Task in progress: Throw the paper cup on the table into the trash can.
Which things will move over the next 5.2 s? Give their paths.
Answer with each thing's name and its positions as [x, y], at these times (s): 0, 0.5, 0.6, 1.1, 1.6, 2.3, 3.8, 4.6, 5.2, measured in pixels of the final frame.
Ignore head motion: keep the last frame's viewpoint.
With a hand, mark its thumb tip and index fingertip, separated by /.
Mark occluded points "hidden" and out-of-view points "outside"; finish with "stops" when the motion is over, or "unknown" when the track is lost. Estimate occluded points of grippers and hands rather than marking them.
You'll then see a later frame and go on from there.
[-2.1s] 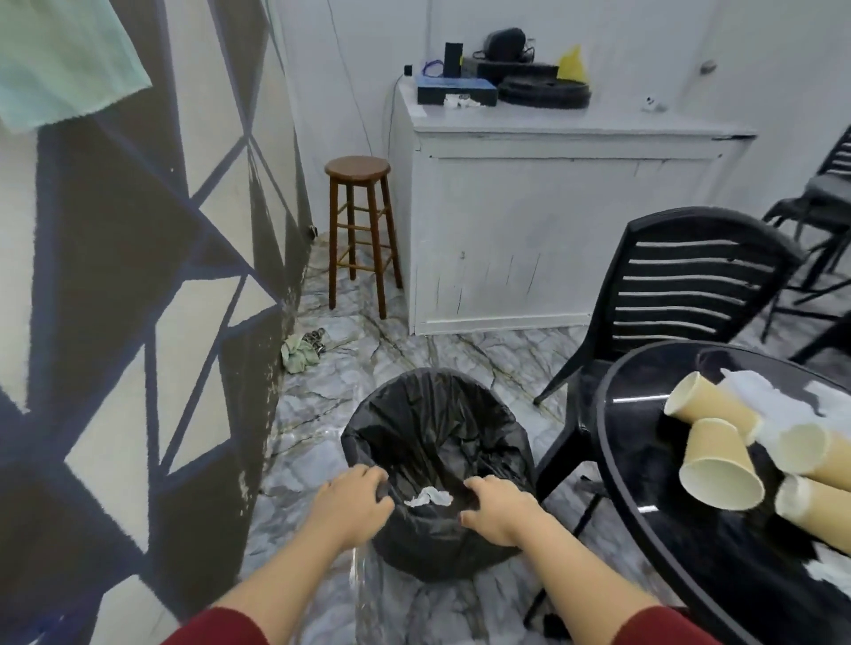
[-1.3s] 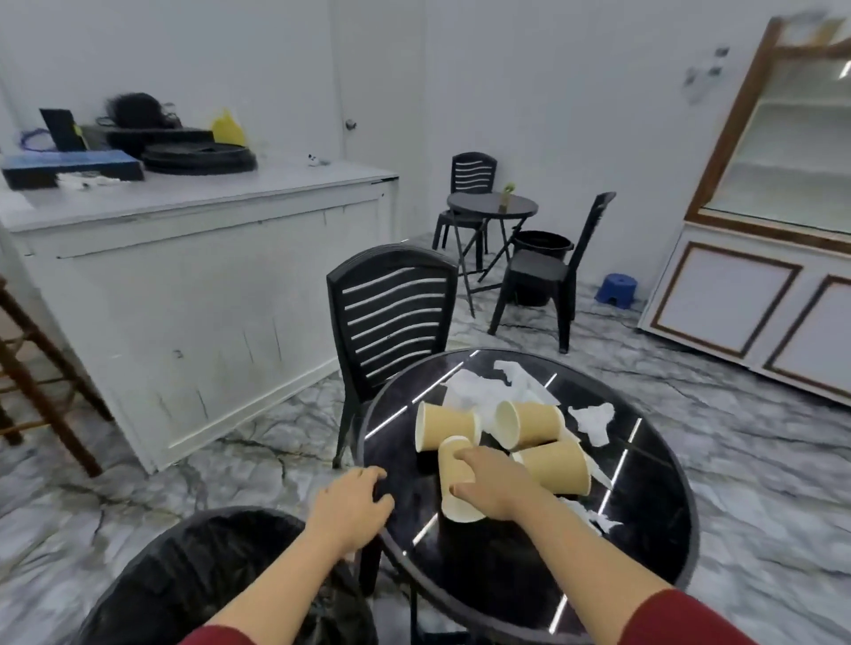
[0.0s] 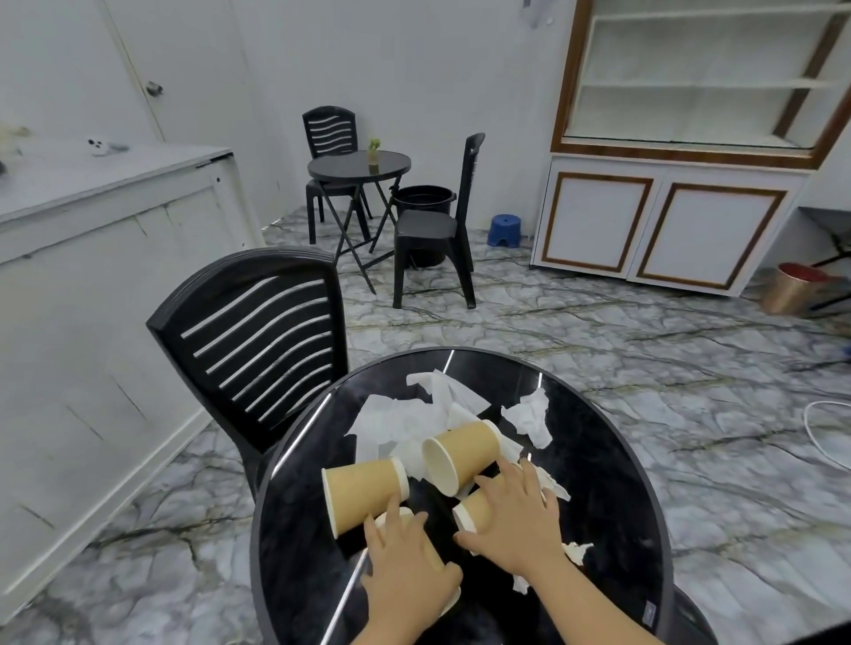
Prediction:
tan paper cup: [425, 559] [423, 566] [423, 558] outside outside outside hidden hidden hidden
tan paper cup: [484, 511] [491, 511] [489, 505] [317, 549] outside outside hidden hidden hidden
tan paper cup: [364, 492] [364, 492] [364, 492] [364, 492] [364, 492] [364, 492] [364, 492] [364, 492] [382, 489]
left hand: [452, 562]/[426, 507] [450, 569]/[427, 508] [449, 569]/[426, 504] outside/[229, 590] outside outside [276, 539]/[263, 480] [406, 477]/[390, 422] [415, 517]/[402, 469]
right hand: [457, 534]/[472, 478] [469, 537]/[480, 480] [467, 531]/[478, 474] [286, 601]/[298, 508] outside outside [336, 499]/[347, 440] [429, 450]/[437, 409] [440, 459]/[440, 427]

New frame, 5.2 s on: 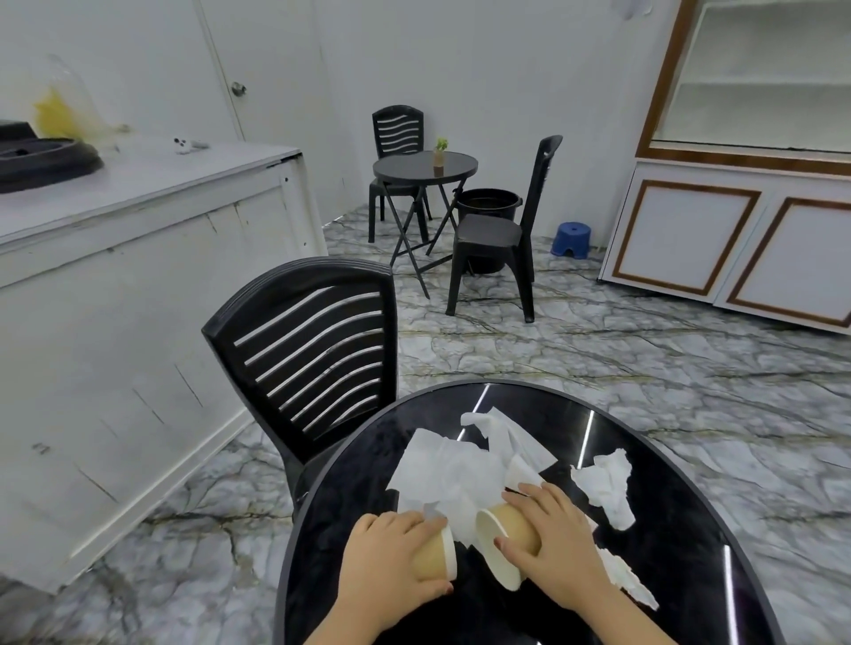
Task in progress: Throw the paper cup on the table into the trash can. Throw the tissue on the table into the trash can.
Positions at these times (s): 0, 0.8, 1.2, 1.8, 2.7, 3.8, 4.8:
tan paper cup: [425, 553] outside outside outside hidden hidden hidden
tan paper cup: [507, 536] outside outside outside hidden hidden hidden
left hand: [464, 611]/[451, 538] outside/[137, 640] outside outside outside [484, 519]/[447, 442] [542, 561]/[526, 528]
right hand: [500, 541]/[499, 491] outside/[231, 577] outside outside outside [550, 510]/[563, 445] [580, 578]/[599, 526]

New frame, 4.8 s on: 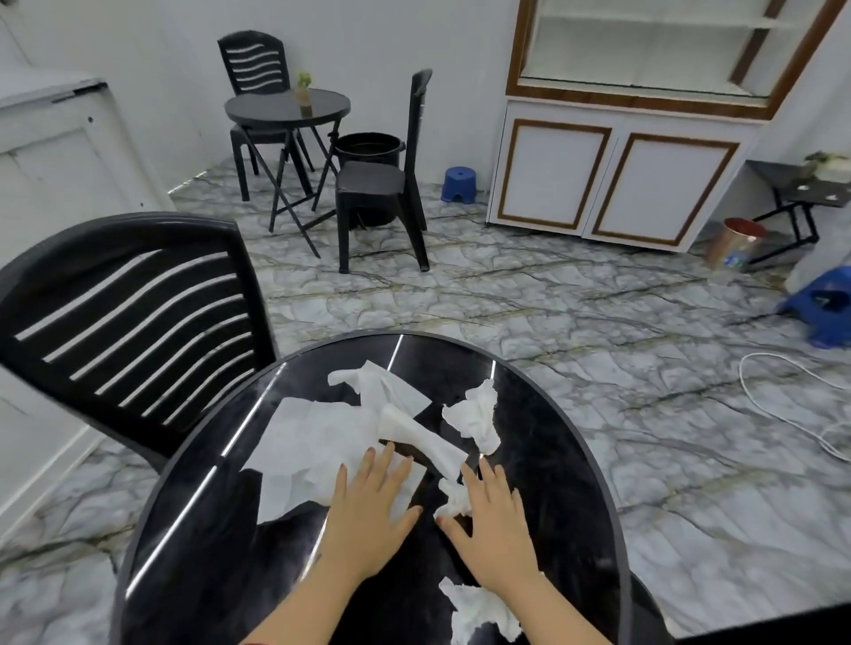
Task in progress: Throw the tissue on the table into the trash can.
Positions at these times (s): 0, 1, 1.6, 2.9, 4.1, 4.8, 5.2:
small white tissue: [403, 481] [375, 434] [4, 591] outside hidden hidden hidden
twisted white tissue: [453, 499] [462, 473] [186, 541] outside hidden hidden hidden
left hand: [415, 503]/[403, 474] [385, 459]/[381, 416] outside outside outside/[7, 542] [331, 466]/[318, 408] [337, 434]/[326, 401]
right hand: [441, 513]/[467, 457] [461, 481]/[454, 449] [194, 553]/[175, 516] outside [145, 592]/[170, 487] [415, 457]/[414, 410] [398, 459]/[406, 415]

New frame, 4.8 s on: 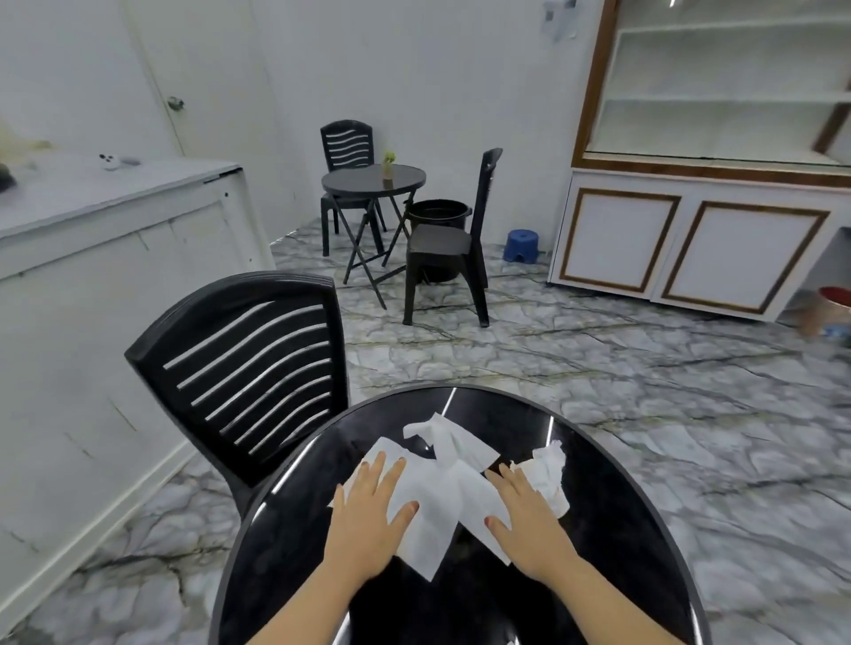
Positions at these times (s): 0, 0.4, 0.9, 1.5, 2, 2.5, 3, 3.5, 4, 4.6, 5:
large flat white tissue: [415, 509] [415, 509] [409, 502] [382, 465] [231, 556] outside outside outside outside stops
long folded white tissue: [481, 505] [481, 505] [471, 485] [451, 455] [325, 487] outside outside outside outside stops
left hand: [416, 505]/[399, 451] [414, 478]/[401, 446] [393, 473]/[395, 466] [370, 447]/[377, 417] [218, 528]/[223, 481] outside outside outside outside outside/[35, 619] [399, 536]/[369, 470]
right hand: [485, 510]/[485, 463] [467, 511]/[475, 468] [478, 493]/[478, 472] [467, 476]/[455, 452] [353, 495]/[335, 471] outside outside outside outside outside/[199, 551] [482, 522]/[507, 456]

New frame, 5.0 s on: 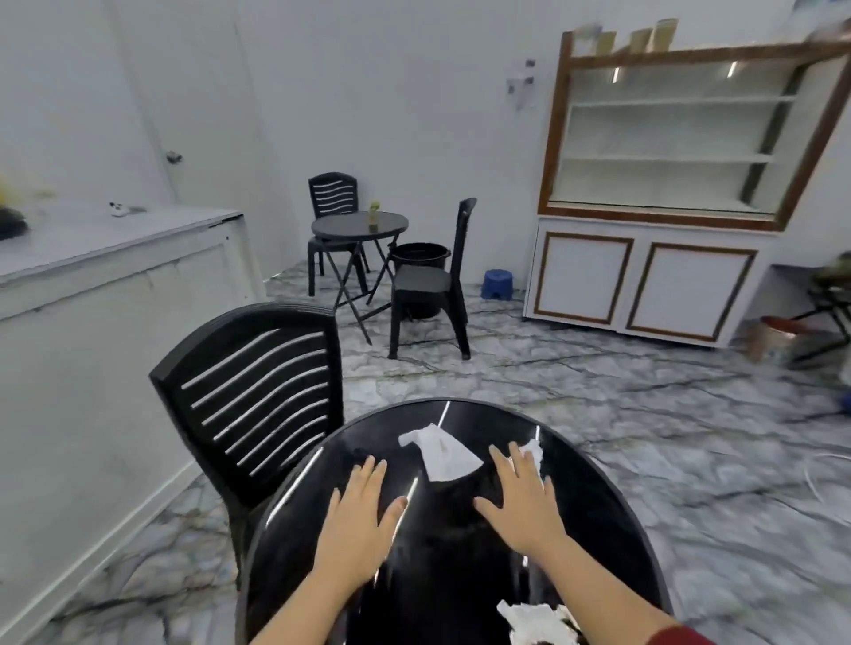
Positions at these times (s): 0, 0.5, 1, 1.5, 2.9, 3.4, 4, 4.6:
triangular white tissue: [441, 453] [441, 453] [441, 453] [452, 452] outside outside outside hidden
crumpled white tissue: [531, 455] [531, 455] [531, 455] [512, 456] outside outside outside outside
left hand: [411, 492]/[380, 454] [458, 458]/[447, 433] [459, 444]/[452, 420] [458, 452]/[452, 440] outside outside outside outside/[195, 594]
right hand: [475, 492]/[493, 439] [518, 475]/[535, 436] [498, 466]/[517, 434] [507, 459]/[513, 443] outside outside outside outside/[271, 567]

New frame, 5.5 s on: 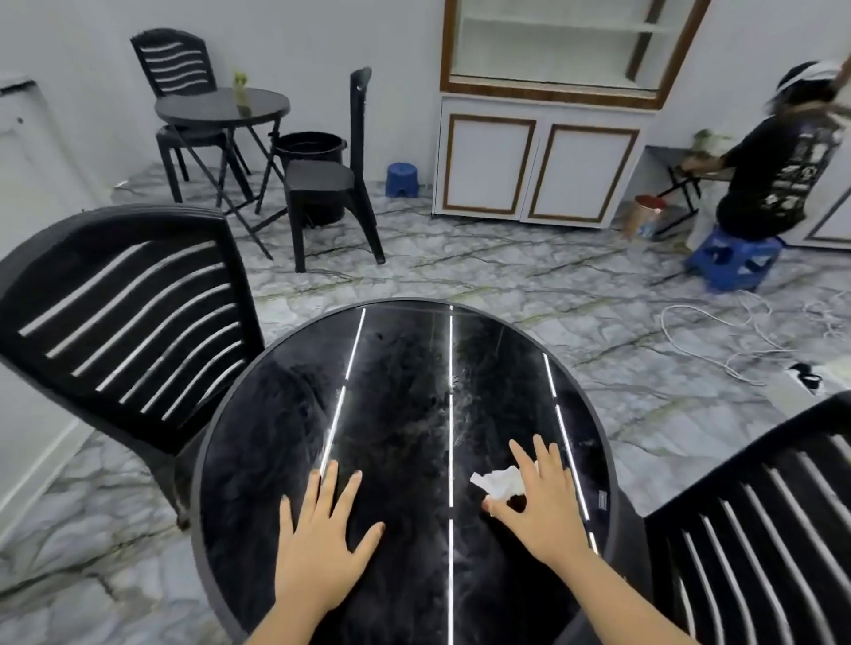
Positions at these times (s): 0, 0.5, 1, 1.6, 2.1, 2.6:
ragged white tissue: [503, 483] [503, 483] [489, 485] [470, 488] [296, 531] outside
left hand: [377, 518]/[353, 482] [377, 520]/[355, 467] [377, 519]/[354, 468] [376, 521]/[352, 465] [246, 587]/[188, 538] outside
right hand: [484, 493]/[515, 434] [467, 487]/[496, 441] [473, 487]/[480, 453] [460, 504]/[456, 471] [297, 540]/[280, 518] outside

